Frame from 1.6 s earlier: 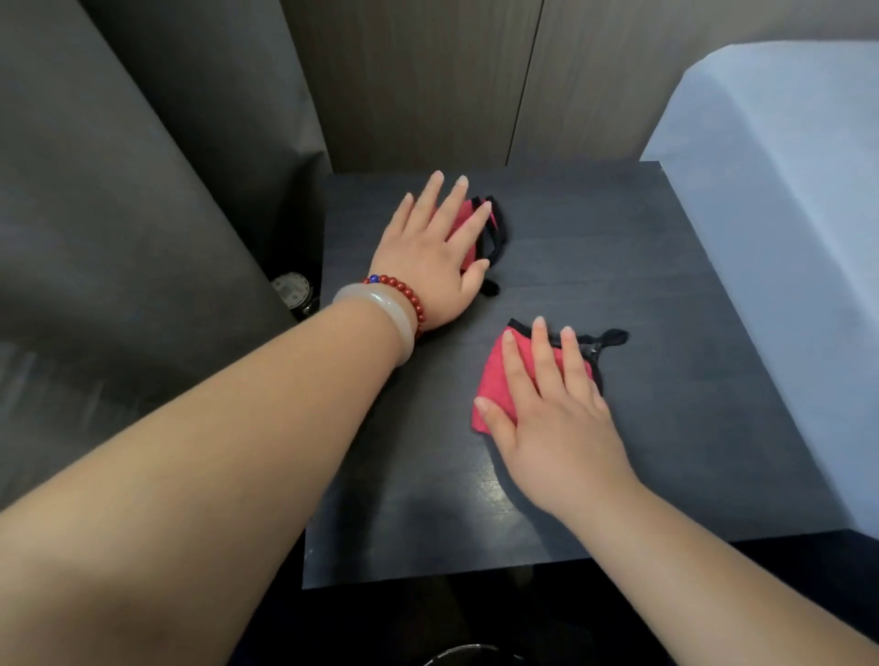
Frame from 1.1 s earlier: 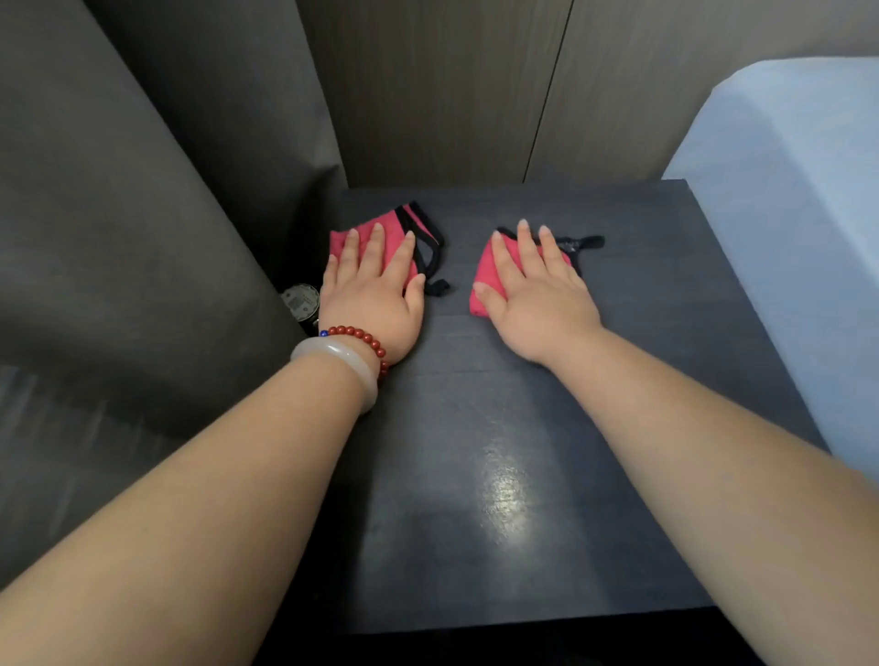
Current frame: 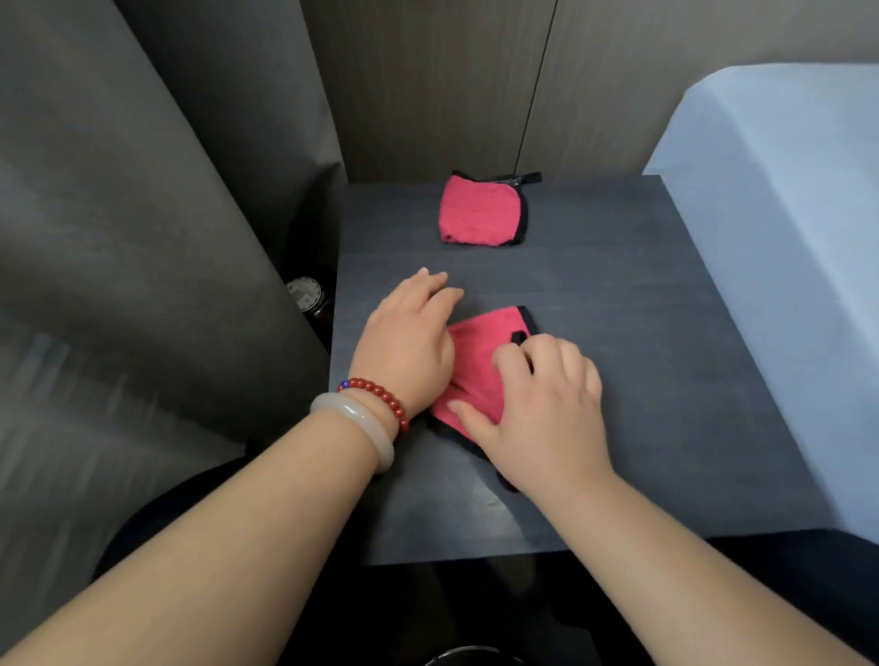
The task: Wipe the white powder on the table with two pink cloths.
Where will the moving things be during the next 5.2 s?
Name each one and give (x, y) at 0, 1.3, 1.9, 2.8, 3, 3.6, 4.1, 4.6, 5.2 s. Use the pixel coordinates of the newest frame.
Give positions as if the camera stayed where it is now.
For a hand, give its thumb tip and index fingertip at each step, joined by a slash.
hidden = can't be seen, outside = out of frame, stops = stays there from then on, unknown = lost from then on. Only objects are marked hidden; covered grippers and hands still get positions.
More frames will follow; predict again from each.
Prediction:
pink cloth with black trim: (482, 211) (482, 211) (482, 211) (482, 211) (485, 209) (460, 209) stops
pink cloth with black trim: (481, 371) (752, 445) (585, 430) (624, 312) (643, 273) (581, 259) (635, 209) (616, 202) (584, 314)
left hand: (439, 322)/(453, 298) (509, 375)/(506, 329) (499, 322)/(492, 278) (508, 268)/(494, 226) (509, 250)/(479, 226) (486, 232)/(474, 195) stops
right hand: (455, 404)/(497, 372) (693, 408)/(717, 366) (520, 428)/(525, 368) (577, 309)/(576, 267) (595, 257)/(621, 221) (546, 266)/(544, 233) (611, 195)/(626, 173) (589, 190)/(605, 167) (552, 322)/(547, 282)

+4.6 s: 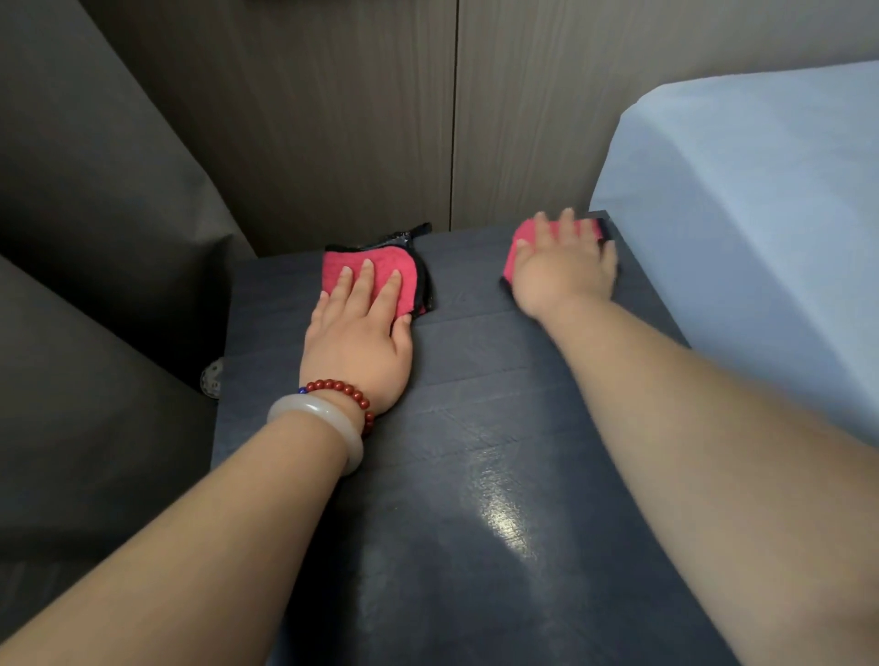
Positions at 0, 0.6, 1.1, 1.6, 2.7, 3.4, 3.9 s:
pink cloth with black trim: (374, 282) (372, 285) (371, 302) (371, 302) (375, 285) (315, 296) (312, 299)
pink cloth with black trim: (555, 257) (521, 422) (626, 489) (649, 551) (544, 435) (461, 302) (435, 287)
left hand: (402, 310)/(392, 264) (401, 313)/(390, 266) (364, 416)/(357, 358) (372, 467)/(364, 401) (432, 313)/(397, 252) (364, 295)/(341, 252) (356, 297)/(340, 256)
right hand: (526, 240)/(542, 210) (491, 425)/(485, 366) (582, 484)/(593, 415) (607, 536)/(616, 459) (500, 428)/(507, 361) (418, 303)/(425, 261) (392, 279)/(398, 241)

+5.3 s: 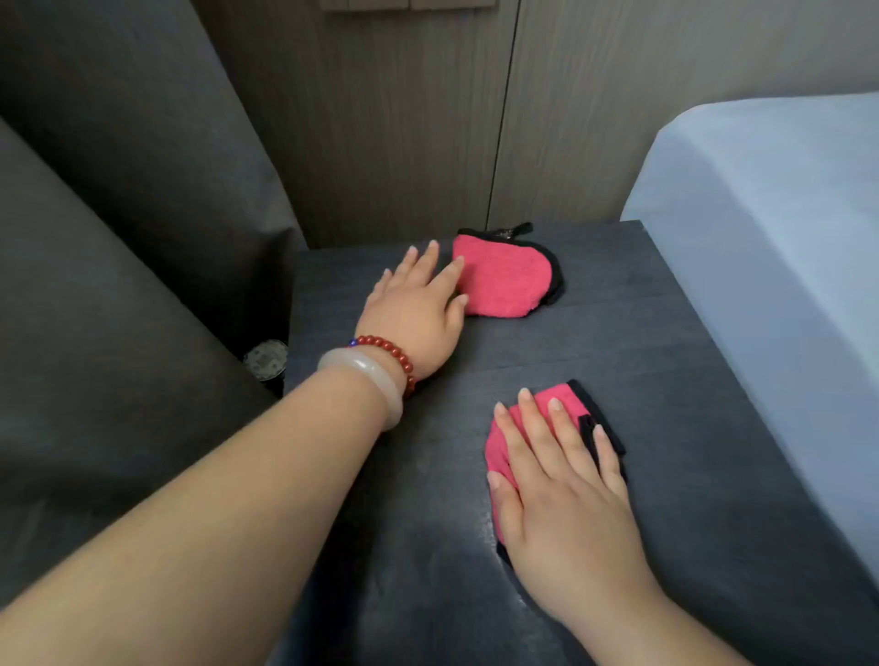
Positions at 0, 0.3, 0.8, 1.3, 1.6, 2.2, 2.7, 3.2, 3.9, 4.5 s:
pink cloth with black trim: (547, 456) (497, 494) (458, 500) (362, 349) (376, 316) (374, 288) (323, 299) (356, 457) (340, 496) (430, 559)
left hand: (463, 296)/(460, 252) (363, 399)/(353, 352) (466, 466)/(462, 393) (435, 348)/(417, 296) (432, 320)/(403, 272) (413, 285)/(395, 243) (366, 296)/(336, 258) (407, 467)/(374, 401) (397, 505)/(364, 434) (488, 591)/(458, 488)
right hand: (499, 477)/(505, 418) (449, 529)/(447, 454) (506, 439)/(498, 376) (521, 407)/(532, 356) (519, 408)/(530, 355) (512, 395)/(525, 340) (513, 394)/(525, 339) (522, 392)/(527, 341) (536, 402)/(526, 356) (537, 404)/(525, 364)

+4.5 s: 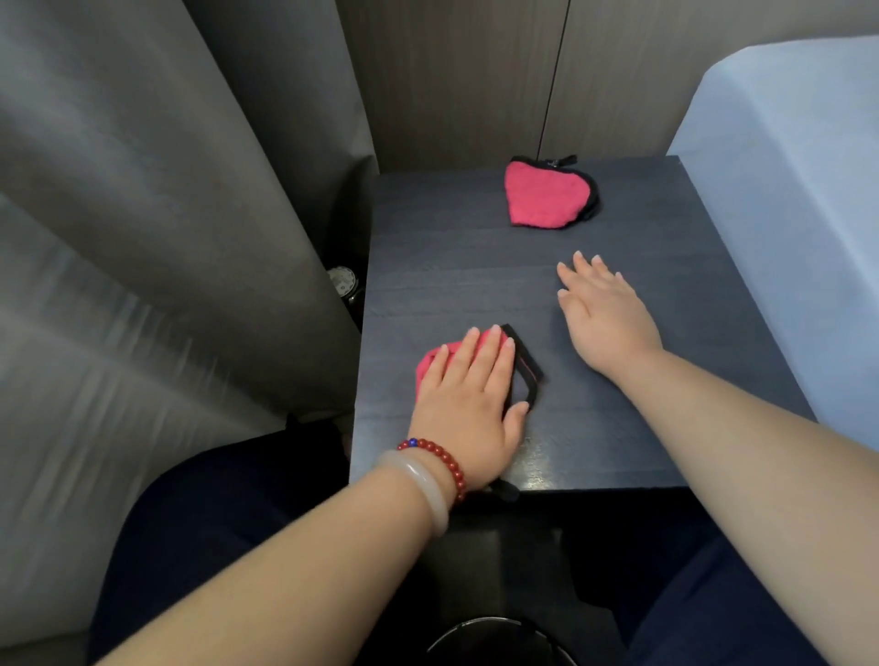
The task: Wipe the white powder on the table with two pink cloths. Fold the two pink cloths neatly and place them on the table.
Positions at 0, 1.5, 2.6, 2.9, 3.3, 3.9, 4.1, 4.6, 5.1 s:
pink cloth with black trim: (477, 383) (535, 282) (531, 213) (517, 198) (531, 340) (540, 312) (532, 312) stops
left hand: (518, 401)/(500, 341) (442, 309)/(450, 306) (431, 162)/(445, 152) (425, 210)/(446, 200) (434, 365)/(452, 364) (493, 282)/(499, 233) (514, 305)/(500, 260) (613, 370)/(616, 300) (592, 329)/(591, 319)
right hand: (567, 289)/(561, 263) (639, 277)/(622, 267) (634, 196)/(619, 184) (654, 231)/(630, 211) (634, 387)/(620, 395) (588, 284)/(605, 231) (547, 304)/(564, 262) (643, 315)/(670, 276) (648, 346)/(631, 266)

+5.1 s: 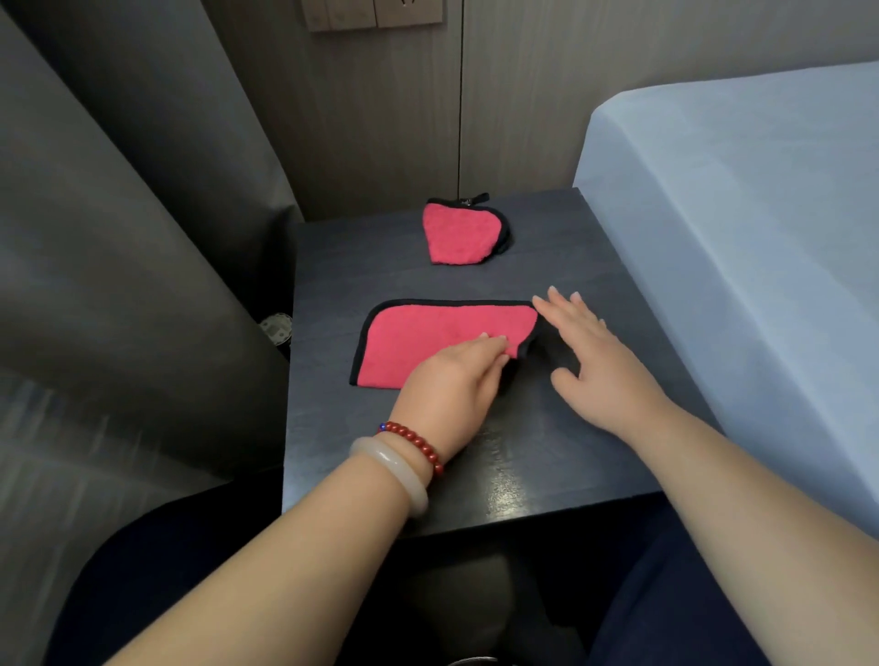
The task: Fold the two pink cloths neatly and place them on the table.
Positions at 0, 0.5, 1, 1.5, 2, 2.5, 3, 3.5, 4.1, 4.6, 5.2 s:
pink cloth with black trim: (446, 343) (437, 358) (462, 314) hidden (401, 395) (366, 350) (379, 316) (390, 312) (343, 237) (348, 232) (348, 232)
left hand: (504, 361)/(506, 349) (500, 404)/(496, 337) (442, 317)/(458, 292) (325, 187)/(340, 159) (380, 453)/(399, 429) (371, 311)/(376, 308) (413, 341)/(400, 301) (446, 326)/(435, 287) (390, 261)/(372, 230) (408, 236)/(393, 194) (468, 208)/(467, 201)
right hand: (563, 368)/(537, 296) (554, 339)/(516, 321) (526, 299)/(507, 294) (468, 179)/(453, 164) (491, 426)/(475, 414) (462, 302)/(459, 291) (427, 331)/(430, 289) (458, 332)/(467, 287) (454, 314)/(470, 274) (455, 313)/(472, 275) (469, 299)/(504, 252)

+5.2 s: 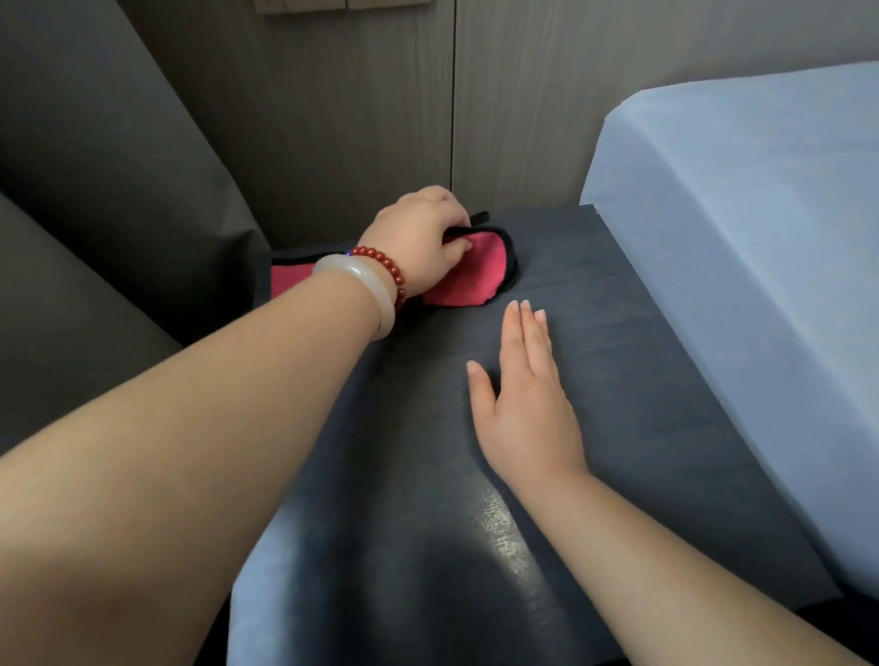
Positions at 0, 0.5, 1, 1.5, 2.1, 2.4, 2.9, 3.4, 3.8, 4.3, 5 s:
pink cloth with black trim: (467, 269) (457, 349) (483, 349) (486, 308) (480, 416) (484, 394) (502, 395) (482, 415) (457, 427) (460, 418) (450, 450)
left hand: (467, 240)/(465, 229) (421, 339)/(413, 323) (406, 379)/(407, 345) (328, 287)/(343, 278) (361, 373)/(380, 362) (415, 343)/(421, 287) (486, 397)/(468, 335) (455, 438)/(446, 364) (481, 504)/(467, 413) (441, 448)/(416, 396) (483, 380)/(519, 334)
right hand: (473, 362)/(516, 300) (525, 323)/(498, 309) (580, 280)/(546, 252) (598, 285)/(580, 272) (614, 373)/(641, 410) (583, 358)/(585, 338) (541, 389)/(565, 332) (526, 448)/(524, 385) (538, 420)/(527, 374) (541, 385)/(546, 324) (543, 407)/(576, 387)

